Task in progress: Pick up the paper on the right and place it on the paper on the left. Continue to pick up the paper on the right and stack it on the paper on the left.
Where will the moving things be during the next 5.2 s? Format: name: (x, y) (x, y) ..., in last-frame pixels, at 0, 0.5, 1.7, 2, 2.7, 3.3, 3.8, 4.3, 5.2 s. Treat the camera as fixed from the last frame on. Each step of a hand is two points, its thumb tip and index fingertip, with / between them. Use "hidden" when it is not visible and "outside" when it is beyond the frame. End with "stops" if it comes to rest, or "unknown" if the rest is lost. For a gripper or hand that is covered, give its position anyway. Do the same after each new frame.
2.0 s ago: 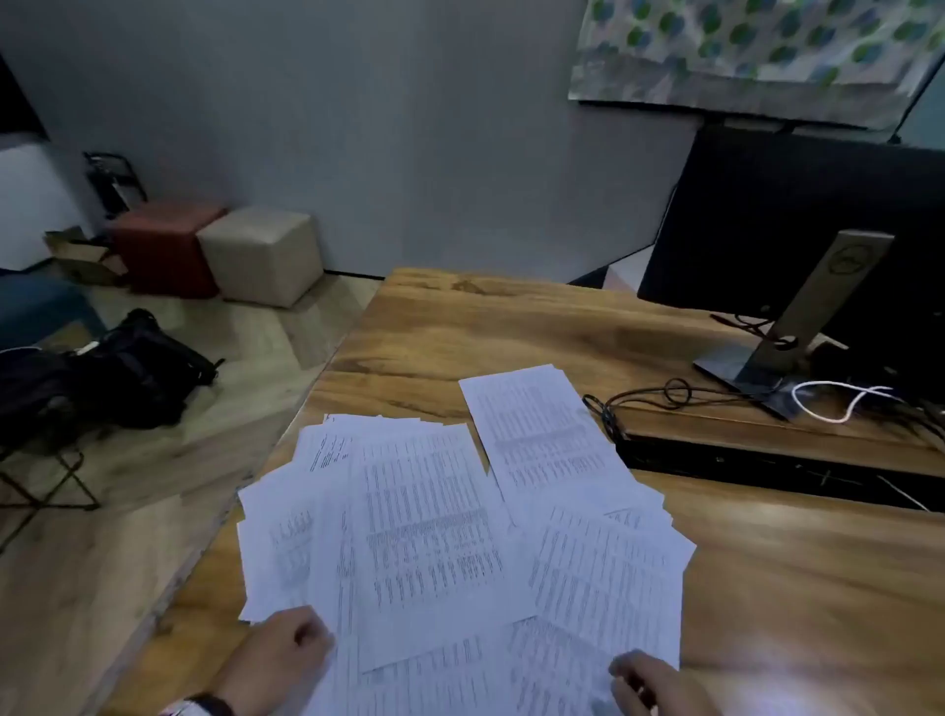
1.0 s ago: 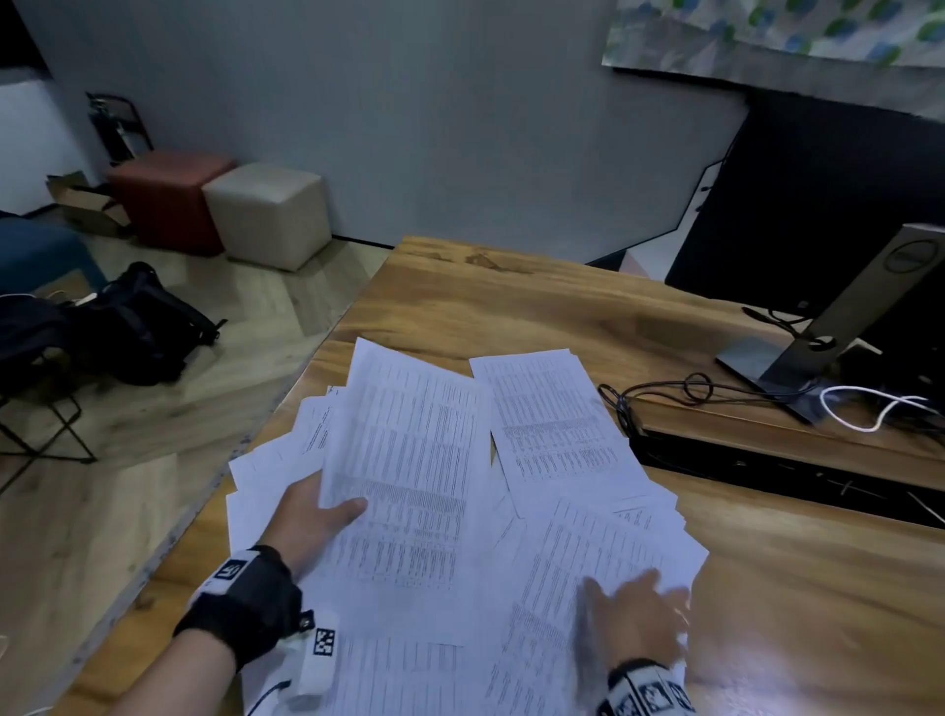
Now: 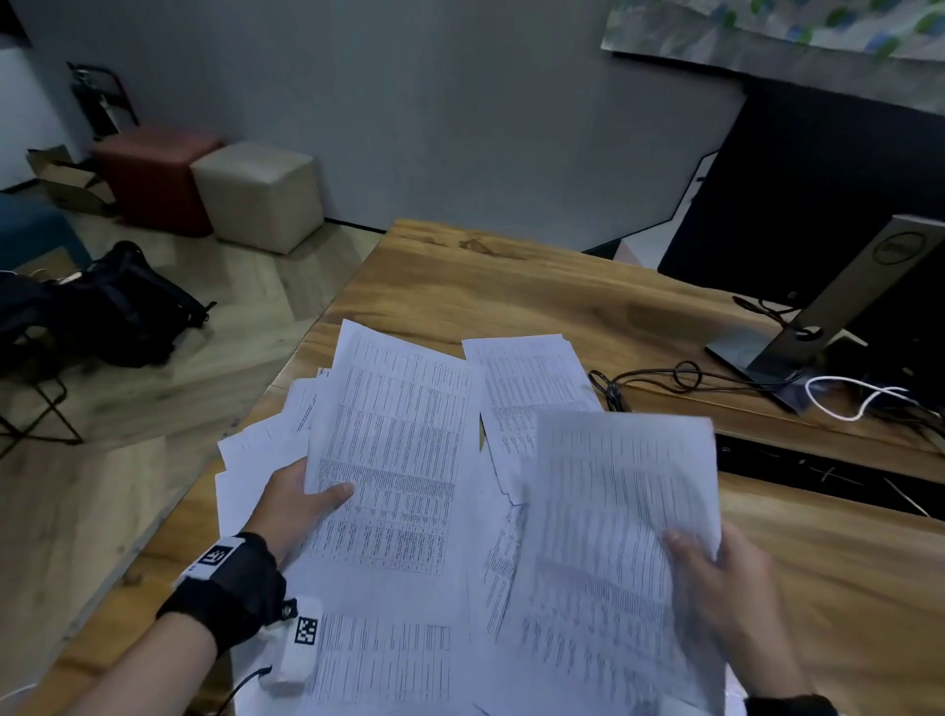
printed paper stack: (393, 469) (349, 474) (391, 533) (389, 526) (397, 528) (389, 524) stops
printed paper sheet: (617, 561) (426, 524) (394, 540) (388, 535) hidden hidden hidden hidden hidden
thin bundle of printed sheets: (524, 391) (524, 391) (544, 411) (548, 367) (394, 513) (396, 508) (396, 508) (390, 506) (379, 506)
loose bundle of printed sheets: hidden hidden (543, 577) (543, 577) (543, 577) (561, 597) (556, 576) (532, 550) (581, 476)
left hand: (351, 482)/(352, 466) (345, 472)/(356, 459) (338, 514)/(340, 491) (335, 514)/(340, 492) (327, 482)/(351, 487) (325, 523)/(322, 495) stops
right hand: (668, 531)/(669, 537) (502, 455)/(493, 445) (614, 443)/(610, 444) (624, 437)/(609, 426) (480, 555)/(464, 541) (579, 618)/(607, 621) (582, 567)/(659, 596) (572, 574)/(579, 572) (664, 439)/(653, 433)

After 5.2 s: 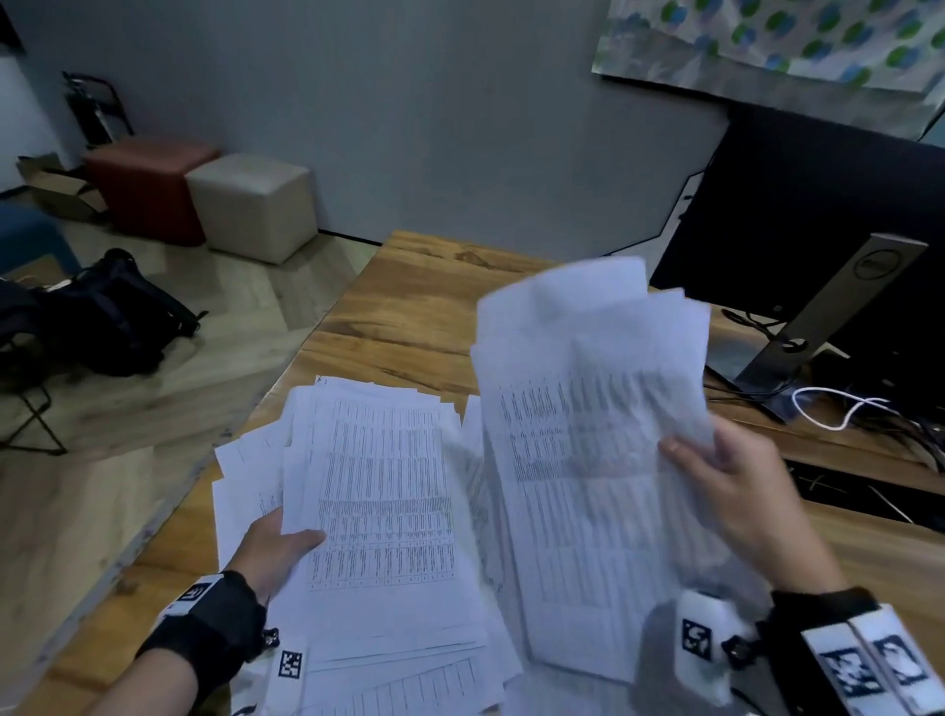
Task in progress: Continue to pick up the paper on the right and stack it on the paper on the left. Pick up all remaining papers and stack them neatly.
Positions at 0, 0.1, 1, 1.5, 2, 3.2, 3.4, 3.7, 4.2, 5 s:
printed paper stack: (384, 531) (383, 533) (403, 543) (396, 546) (395, 541) (549, 531) (568, 545) (577, 549) (590, 545) (589, 531)
loose bundle of printed sheets: (591, 472) (596, 435) (398, 545) (402, 547) (396, 538) hidden hidden hidden hidden hidden
loose bundle of printed sheets: hidden hidden (545, 468) (518, 487) (574, 434) (548, 542) (565, 559) (572, 560) (586, 556) (585, 545)
loose bundle of printed sheets: hidden hidden hidden hidden hidden (369, 539) (369, 554) (364, 559) (378, 561) (389, 542)
left hand: (322, 531)/(320, 510) (322, 532)/(320, 510) (349, 532)/(347, 509) (335, 535)/(334, 510) (335, 522)/(340, 499) (354, 525)/(333, 520) (346, 510)/(312, 451) (343, 512)/(314, 457) (303, 469)/(331, 461) (365, 543)/(292, 527)
right hand: (663, 443)/(653, 436) (686, 402)/(679, 397) (493, 489)/(499, 500) (557, 527)/(555, 526) (629, 440)/(632, 455) (584, 543)/(586, 513) (605, 563)/(600, 535) (618, 566)/(606, 539) (632, 565)/(619, 545) (631, 555)/(619, 532)

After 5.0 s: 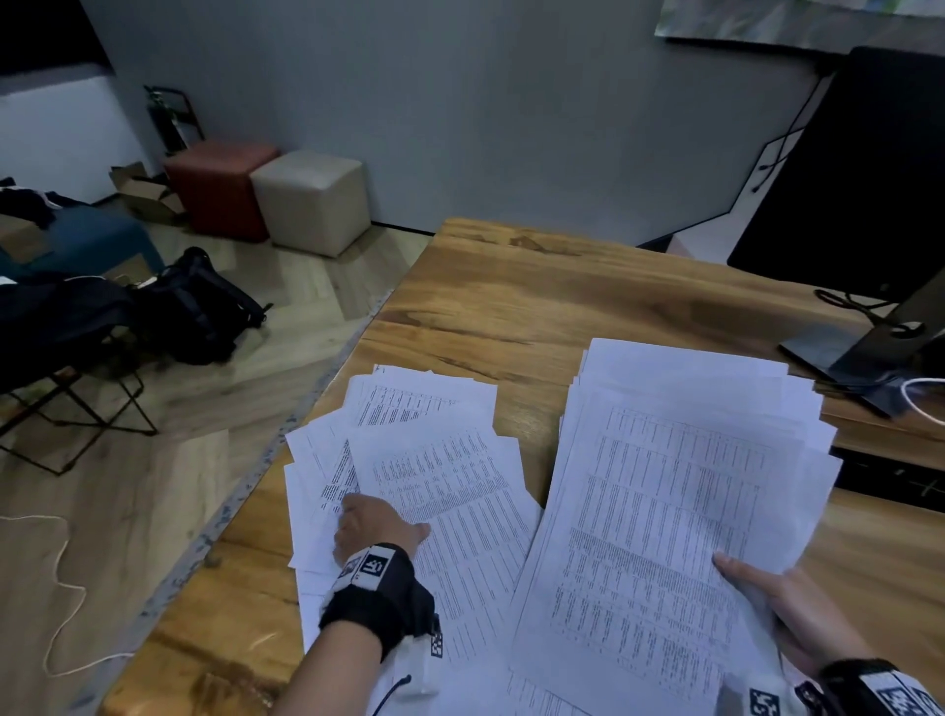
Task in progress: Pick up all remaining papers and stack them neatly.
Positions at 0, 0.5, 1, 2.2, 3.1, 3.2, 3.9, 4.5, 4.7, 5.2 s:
printed paper stack: (664, 531) (660, 529) (634, 540) (610, 558) (615, 573) (615, 571) (620, 557) (617, 575) (600, 567) (595, 564)
loose bundle of printed sheets: (660, 546) (652, 543) (629, 551) hidden hidden hidden hidden hidden hidden hidden
loose bundle of printed sheets: (450, 531) (430, 515) (433, 470) (595, 571) (604, 576) (603, 574) (608, 564) hidden hidden hidden
small bundle of printed sheets: (313, 450) (313, 450) (313, 450) (418, 472) (410, 486) (412, 486) (482, 387) (614, 571) (596, 558) (588, 556)
printed paper sheet: hidden hidden hidden (300, 505) (300, 505) (300, 505) (300, 505) (300, 505) (387, 551) (415, 543)
left hand: (428, 531)/(358, 512) (361, 491)/(344, 456) (385, 449)/(389, 431) (436, 532)/(348, 516) (384, 548)/(338, 525) (387, 542)/(320, 516) (421, 418)/(428, 404) (544, 554)/(551, 497) (448, 530)/(413, 512) (365, 545)/(357, 541)
right hand: (713, 560)/(699, 534) (706, 558)/(694, 529) (687, 546)/(678, 522) (661, 563)/(654, 542) (674, 570)/(664, 547) (674, 569)/(666, 546) (684, 547)/(671, 532) (670, 560)/(659, 549) (669, 586)/(661, 560) (658, 582)/(651, 554)

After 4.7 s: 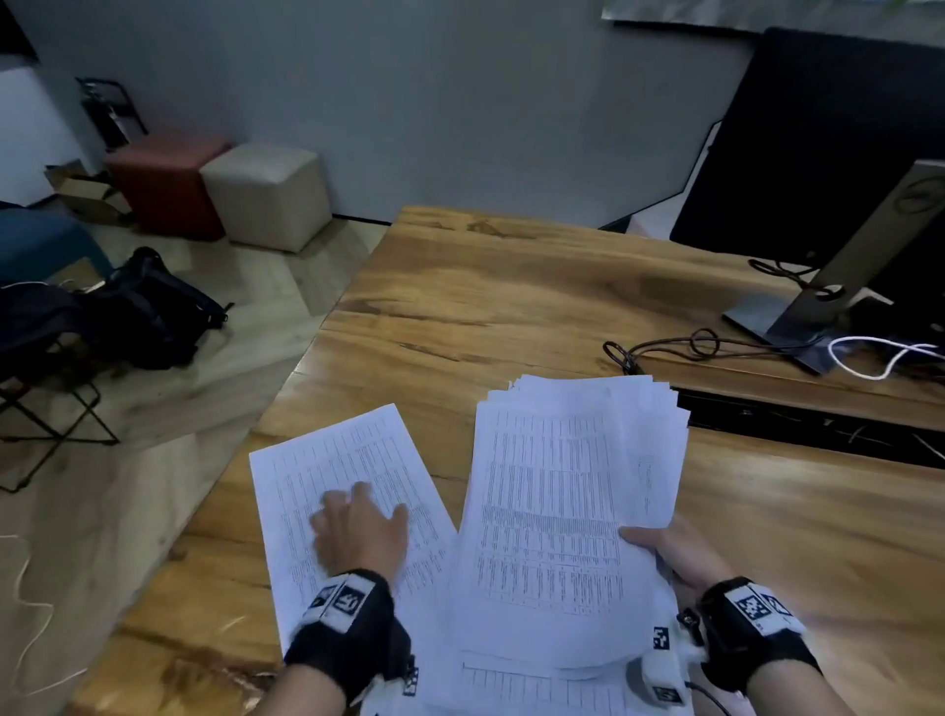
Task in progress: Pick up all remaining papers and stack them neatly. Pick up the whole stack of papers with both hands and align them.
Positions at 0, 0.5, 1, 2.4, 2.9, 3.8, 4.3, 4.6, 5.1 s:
printed paper stack: (558, 528) (552, 526) (577, 573) (548, 340) (550, 323) (508, 414) (504, 421) (528, 371) (535, 416)
small bundle of printed sheets: (552, 520) (543, 518) (581, 581) hidden hidden hidden hidden hidden hidden
printed paper sheet: (354, 531) (383, 522) (497, 446) hidden hidden hidden hidden hidden hidden
left hand: (411, 505)/(378, 491) (331, 526)/(323, 523) (427, 400)/(436, 398) (463, 381)/(468, 326) (467, 369)/(453, 326) (454, 383)/(422, 339) (450, 427)/(441, 380) (473, 369)/(469, 331) (487, 371)/(454, 319)
right hand: (620, 539)/(614, 517) (609, 535)/(604, 512) (611, 506)/(600, 505) (608, 416)/(613, 369) (591, 411)/(606, 370) (580, 425)/(608, 382) (571, 453)/(582, 408) (580, 412)/(599, 374) (592, 416)/(617, 367)

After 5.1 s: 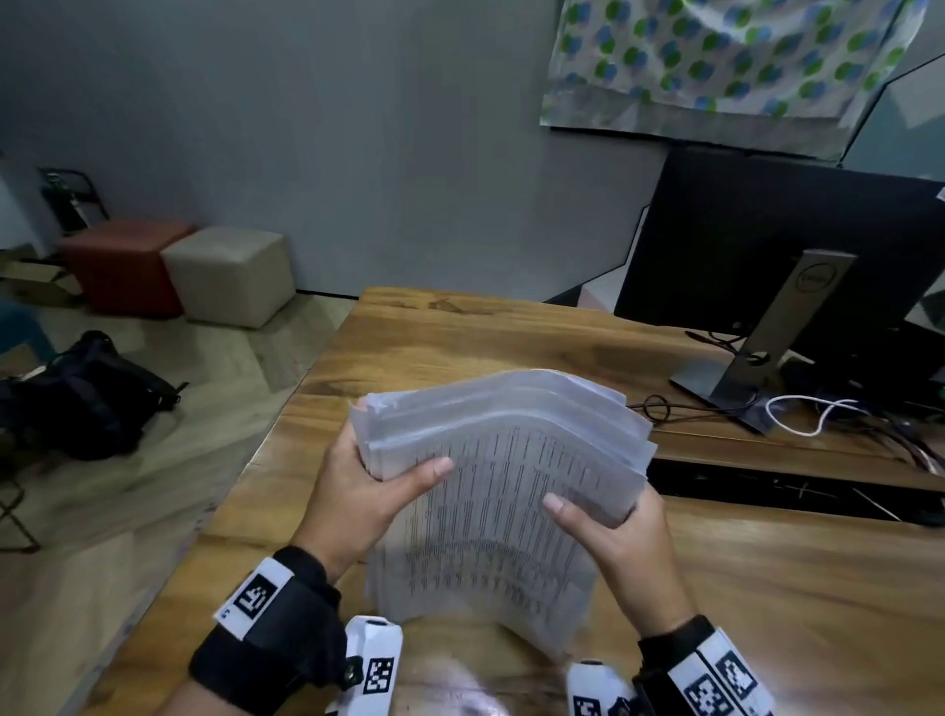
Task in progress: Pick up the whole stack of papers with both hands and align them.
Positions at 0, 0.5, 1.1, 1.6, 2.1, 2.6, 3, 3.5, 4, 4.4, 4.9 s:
printed paper stack: (495, 509) (494, 461) (492, 474) (490, 515) (478, 508) (488, 510) (496, 458) (511, 448) (483, 500) (504, 554) (492, 569)
left hand: (445, 467)/(412, 414) (449, 468)/(445, 435) (448, 440)/(431, 397) (438, 464)/(397, 418) (448, 508)/(432, 461) (436, 481)/(431, 447) (453, 448)/(451, 425) (462, 485)/(451, 464) (446, 484)/(439, 461) (475, 505)/(450, 501) (356, 545)/(358, 499)
right hand: (548, 506)/(569, 454) (552, 499)/(553, 471) (555, 484)/(565, 449) (556, 493)/(584, 435) (530, 526)/(535, 493) (552, 517)/(564, 482) (551, 485)/(543, 496) (549, 508)/(543, 521) (525, 532)/(525, 514) (581, 524)/(558, 490) (610, 555)/(595, 529)

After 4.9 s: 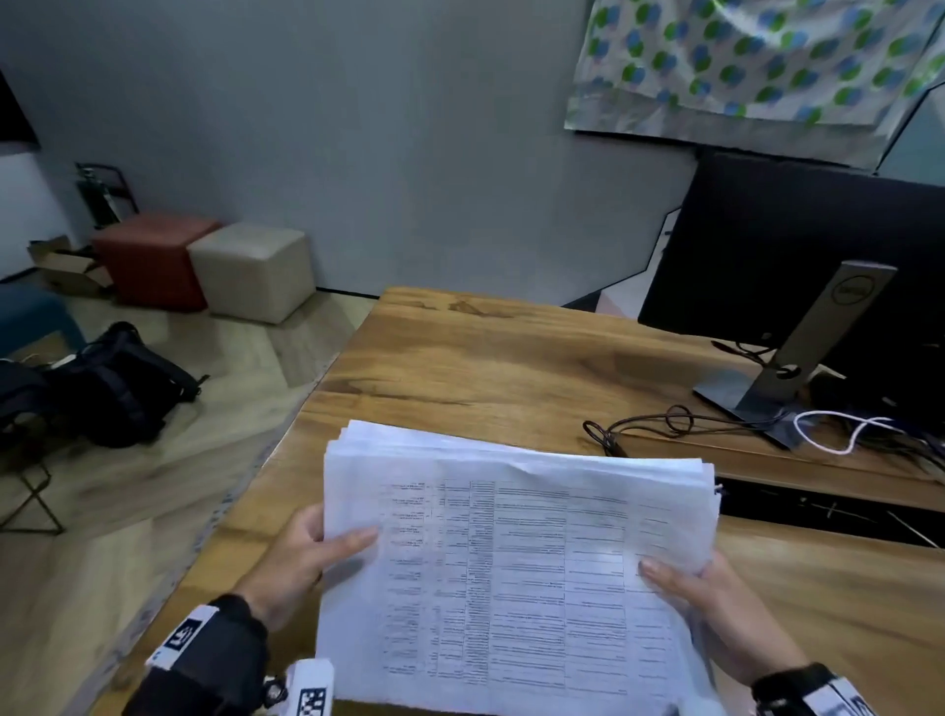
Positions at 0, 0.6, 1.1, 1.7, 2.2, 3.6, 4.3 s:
printed paper stack: (514, 579) (501, 557) (500, 555) (503, 533) (501, 534) (529, 570) (490, 566)
left hand: (379, 548)/(379, 500) (414, 559)/(406, 511) (407, 551)/(411, 503) (408, 529)/(398, 480) (408, 548)/(407, 503) (429, 540)/(405, 529) (454, 578)/(448, 562)
right hand: (636, 570)/(619, 542) (594, 577)/(605, 546) (594, 585)/(600, 554) (609, 575)/(621, 544) (593, 574)/(599, 544) (633, 530)/(633, 542) (548, 637)/(567, 616)

